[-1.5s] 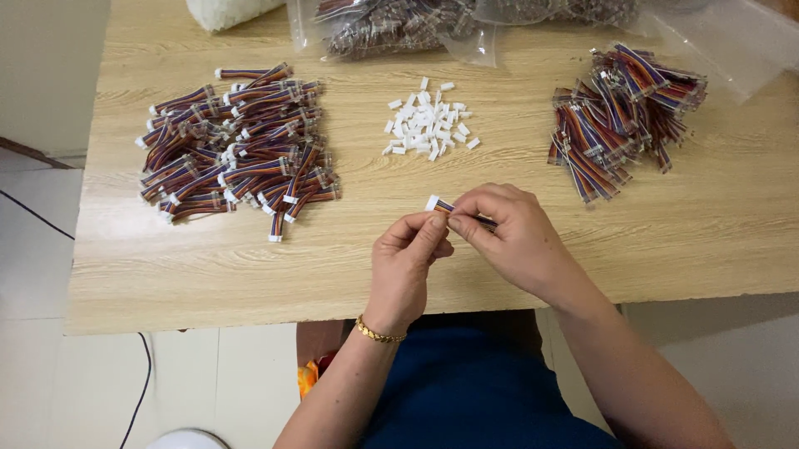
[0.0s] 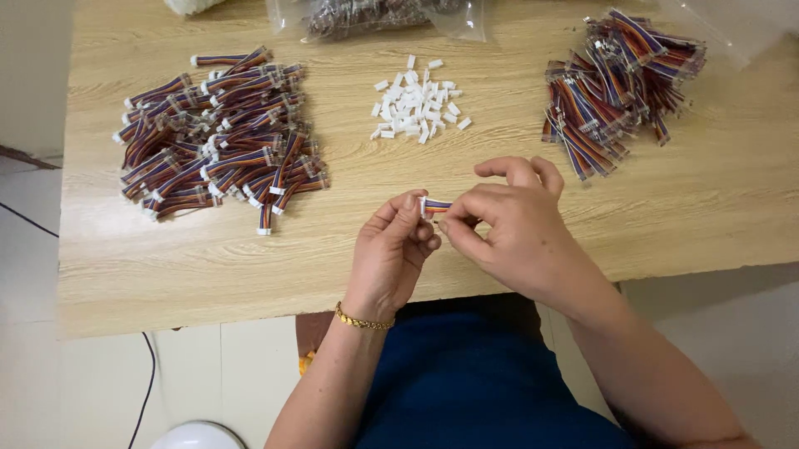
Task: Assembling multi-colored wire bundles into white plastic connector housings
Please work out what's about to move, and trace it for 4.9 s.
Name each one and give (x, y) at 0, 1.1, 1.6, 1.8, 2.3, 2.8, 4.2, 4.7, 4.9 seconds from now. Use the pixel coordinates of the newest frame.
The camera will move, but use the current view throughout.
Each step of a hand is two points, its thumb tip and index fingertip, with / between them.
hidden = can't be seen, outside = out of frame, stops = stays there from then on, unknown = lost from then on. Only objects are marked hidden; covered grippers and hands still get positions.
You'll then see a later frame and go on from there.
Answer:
multicolored ribbon cable with white connector: (449, 208) (439, 216) (437, 216) (437, 215) (430, 210) (427, 210) (277, 140) stops
multicolored ribbon cable: hidden hidden hidden hidden (607, 154) (607, 154) (586, 146) (574, 133) (518, 184)
left hand: (414, 202)/(422, 195) (414, 208)/(422, 204) (415, 207)/(421, 204) (415, 208)/(422, 203) (411, 202)/(417, 197) (412, 204)/(416, 197) (251, 167)/(239, 153) (445, 193)/(439, 161) (492, 196)/(487, 166)
right hand: (446, 222)/(454, 233) (441, 217)/(454, 237) (445, 213)/(458, 235) (444, 214)/(460, 235) (441, 211)/(450, 222) (439, 208)/(447, 219) (595, 172)/(599, 156) (580, 150)/(568, 136) (532, 193)/(519, 176)

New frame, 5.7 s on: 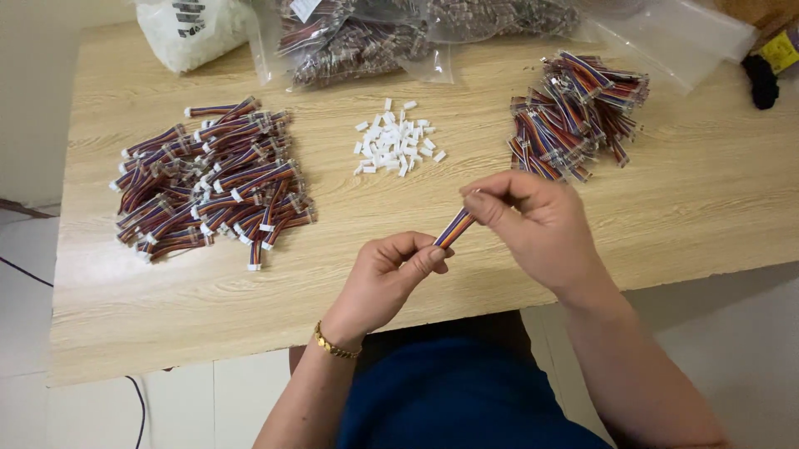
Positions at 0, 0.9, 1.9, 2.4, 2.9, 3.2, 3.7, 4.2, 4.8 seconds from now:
multicolored ribbon cable: (456, 227) (440, 247) (443, 227) (439, 222) (432, 195) (427, 194) (416, 238) (417, 256) (417, 255)
white plastic connector housing: hidden hidden hidden (358, 164) (356, 161) (366, 180) (390, 226) (402, 244) (402, 245)
left hand: (442, 250)/(447, 257) (435, 253)/(432, 255) (415, 218)/(426, 216) (428, 215)/(432, 212) (360, 171)/(353, 161) (354, 171)/(352, 167) (380, 220)/(395, 210) (391, 234)/(404, 226) (391, 235)/(404, 225)
right hand: (467, 196)/(464, 195) (446, 247)/(454, 250) (436, 227)/(434, 235) (434, 229)/(430, 232) (427, 206)/(425, 212) (424, 203)/(422, 210) (417, 244)/(418, 254) (422, 259)/(420, 269) (425, 258)/(424, 269)

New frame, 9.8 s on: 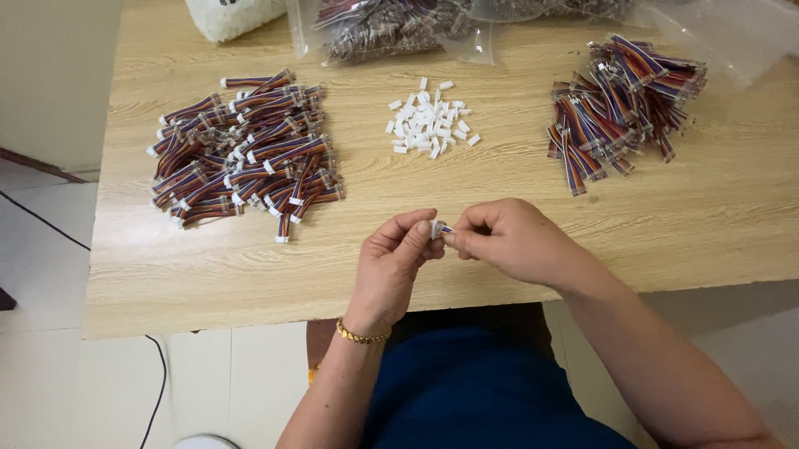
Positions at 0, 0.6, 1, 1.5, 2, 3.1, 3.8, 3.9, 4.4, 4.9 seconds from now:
multicolored ribbon cable: (451, 231) (449, 232) (448, 236) (456, 246) (468, 256) (451, 258) (452, 255) stops
white plastic connector housing: (434, 229) (432, 231) (432, 234) (435, 243) (446, 250) (435, 254) (438, 252) (437, 250) (440, 248) (446, 248)
left hand: (424, 226)/(432, 213) (423, 227)/(431, 214) (420, 231)/(431, 219) (426, 240)/(434, 228) (439, 246)/(445, 234) (427, 254)/(435, 243) (434, 251)/(438, 242) (432, 248)/(437, 241) (435, 246)/(439, 238) (441, 247)/(445, 237)
right hand: (457, 239)/(457, 252) (459, 241)/(457, 254) (455, 245)/(456, 257) (465, 253)/(469, 264) (476, 264)/(487, 274) (456, 266)/(466, 274) (455, 259)/(463, 268) stops

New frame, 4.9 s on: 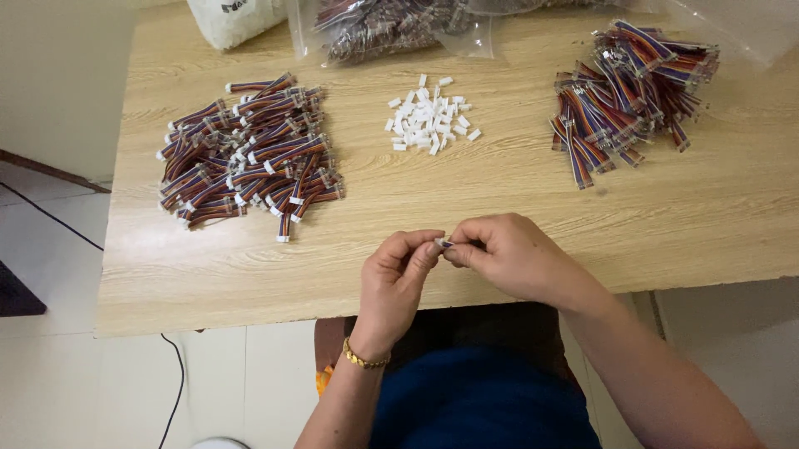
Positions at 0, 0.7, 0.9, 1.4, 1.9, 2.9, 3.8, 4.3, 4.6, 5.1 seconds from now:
multicolored ribbon cable: (451, 246) (454, 249) (455, 245) (446, 239) (445, 241) (439, 242) stops
white plastic connector housing: (439, 242) (442, 246) (443, 242) (432, 238) stops
left hand: (434, 241)/(439, 231) (435, 247)/(442, 235) (436, 243)/(442, 231) (424, 236)/(433, 226) (429, 237)/(437, 229) (425, 239)/(433, 236) (420, 238)/(432, 237) (423, 229)/(434, 227) (421, 227)/(430, 224) (423, 237)/(434, 232)
right hand: (452, 253)/(455, 260) (456, 256)/(463, 269) (456, 255)/(464, 268) (450, 243)/(455, 255) (448, 240)/(459, 250) (444, 248)/(453, 258) (441, 248)/(455, 261) (450, 241)/(458, 253) (441, 240)/(453, 248) (442, 245)/(452, 254)

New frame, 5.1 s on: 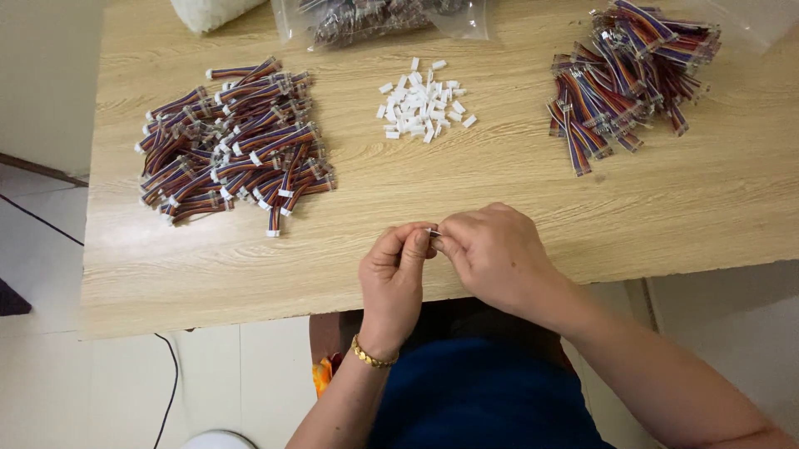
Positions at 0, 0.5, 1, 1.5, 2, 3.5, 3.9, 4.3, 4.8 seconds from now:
multicolored ribbon cable: (436, 233) (436, 223) (427, 223) (431, 222) (426, 218) (270, 157) stops
white plastic connector housing: (427, 231) (419, 220) (417, 220) (410, 216) (414, 213) (235, 166) stops
multicolored ribbon cable: (576, 150) (576, 150) (576, 150) (576, 150) (576, 150) (526, 133) (462, 214) (460, 204) (467, 213)
left hand: (420, 231)/(432, 226) (410, 212)/(422, 211) (409, 216)/(422, 213) (401, 209)/(414, 201) (402, 207)/(411, 197) (312, 199)/(305, 174) (462, 224)/(459, 205) (449, 215)/(459, 214) (450, 235)/(458, 247)
right hand: (440, 239)/(451, 248) (446, 220)/(444, 227) (430, 220)/(440, 234) (443, 216)/(440, 226) (428, 213)/(432, 223) (558, 154)/(552, 152) (469, 210)/(465, 208) (461, 205)/(459, 204) (481, 200)/(479, 205)

